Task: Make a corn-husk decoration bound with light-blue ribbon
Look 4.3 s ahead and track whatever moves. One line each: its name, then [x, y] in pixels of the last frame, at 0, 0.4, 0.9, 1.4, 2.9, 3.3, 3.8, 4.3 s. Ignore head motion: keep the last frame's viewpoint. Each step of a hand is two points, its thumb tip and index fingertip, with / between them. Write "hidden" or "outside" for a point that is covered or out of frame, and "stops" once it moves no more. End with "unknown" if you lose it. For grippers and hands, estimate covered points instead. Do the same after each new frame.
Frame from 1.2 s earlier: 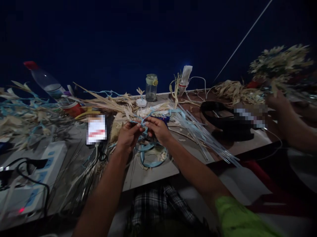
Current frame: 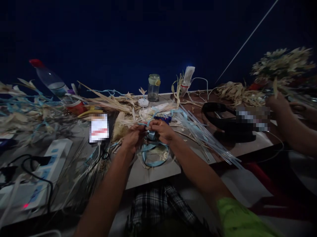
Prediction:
corn-husk flower sprig bound with light-blue ribbon: [141, 124] [141, 124] [141, 124] [141, 121] [138, 120] stops
left hand: [146, 127]/[146, 124] [149, 128]/[149, 127] [148, 131]/[145, 129] [144, 127]/[143, 130] [145, 126]/[142, 126] [143, 126]/[140, 126] stops
right hand: [147, 128]/[150, 128] [149, 132]/[152, 131] [145, 133]/[150, 133] [145, 130]/[148, 132] [146, 129]/[148, 129] [146, 130]/[147, 129] [149, 126]/[151, 130] [165, 123]/[170, 128]

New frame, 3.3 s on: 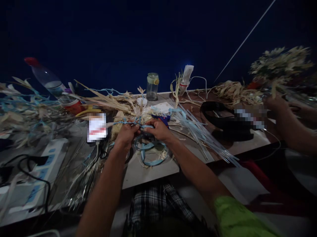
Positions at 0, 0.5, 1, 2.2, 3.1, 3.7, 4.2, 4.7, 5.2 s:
blue hot glue gun: [164, 119] [164, 119] [165, 122] [171, 129] [171, 130] [166, 135] [164, 134] stops
right hand: [144, 129]/[145, 128] [148, 125]/[149, 129] [164, 122]/[169, 127] [166, 135]/[167, 134] [164, 136]/[164, 134] [163, 138]/[160, 139] [161, 138]/[157, 140] [160, 137]/[157, 140] [160, 138]/[157, 143]

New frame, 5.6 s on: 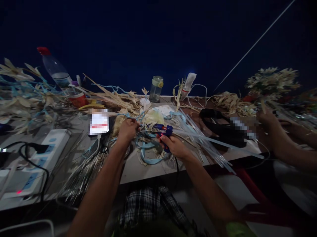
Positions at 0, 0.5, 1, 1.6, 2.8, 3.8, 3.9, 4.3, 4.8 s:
corn-husk flower sprig bound with light-blue ribbon: [138, 117] [137, 116] [138, 116] [138, 115] [140, 109] [139, 109] [140, 109] [143, 112] [142, 113]
blue hot glue gun: [165, 132] [175, 126] [166, 124] [168, 122] stops
left hand: [140, 122]/[138, 124] [140, 121]/[138, 123] [141, 120]/[137, 121] [140, 121]/[138, 122] [146, 119]/[148, 119] [145, 121]/[142, 120] [145, 121]/[142, 119] [147, 123]/[145, 122] [146, 122]/[142, 123]
right hand: [162, 136]/[158, 141] [176, 121]/[168, 127] [169, 117]/[169, 126] [146, 122]/[146, 126] [146, 123]/[146, 122] [159, 112]/[156, 116] [158, 112]/[154, 117] [145, 124]/[146, 125] [146, 126]/[148, 126]

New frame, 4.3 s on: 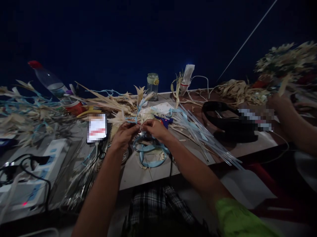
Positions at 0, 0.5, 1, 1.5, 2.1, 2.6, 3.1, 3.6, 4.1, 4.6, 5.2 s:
corn-husk flower sprig bound with light-blue ribbon: [136, 115] [134, 117] [131, 119] [132, 118] [135, 116] [138, 113] [135, 116] [134, 118] [132, 115] [123, 117] [125, 120]
left hand: [141, 126]/[140, 125] [140, 126]/[136, 126] [141, 125]/[136, 127] [137, 124]/[138, 122] [140, 124]/[136, 128] [140, 124]/[140, 123] [139, 126]/[136, 127] [137, 125]/[134, 126] [137, 126]/[133, 128] [129, 127]/[128, 126] [129, 130]/[129, 129]
right hand: [139, 128]/[141, 128] [140, 130]/[142, 129] [139, 132]/[139, 131] [140, 130]/[141, 130] [139, 131]/[140, 131] [139, 129]/[141, 129] [142, 125]/[147, 128] [145, 123]/[146, 126] [153, 112]/[154, 113] [158, 108]/[161, 117] [142, 127]/[147, 131]

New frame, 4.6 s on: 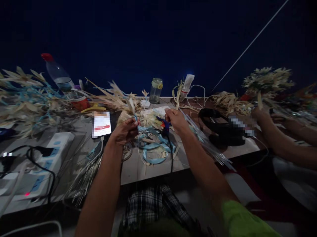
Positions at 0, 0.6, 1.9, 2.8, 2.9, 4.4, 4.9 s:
corn-husk flower sprig bound with light-blue ribbon: [134, 114] [136, 116] [141, 115] [148, 116] [149, 116] [152, 115] [153, 115]
left hand: [140, 123]/[137, 123] [140, 125]/[138, 125] [146, 125]/[143, 127] [147, 124]/[148, 126] [147, 124]/[148, 126] [155, 126]/[153, 127] [152, 125]/[150, 120]
right hand: [165, 109]/[167, 117] [147, 125]/[152, 130] [143, 129]/[145, 131] unknown

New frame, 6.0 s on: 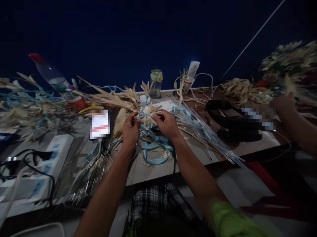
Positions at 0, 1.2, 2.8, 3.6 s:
right hand: [153, 115]/[153, 118] [160, 110]/[161, 109] unknown

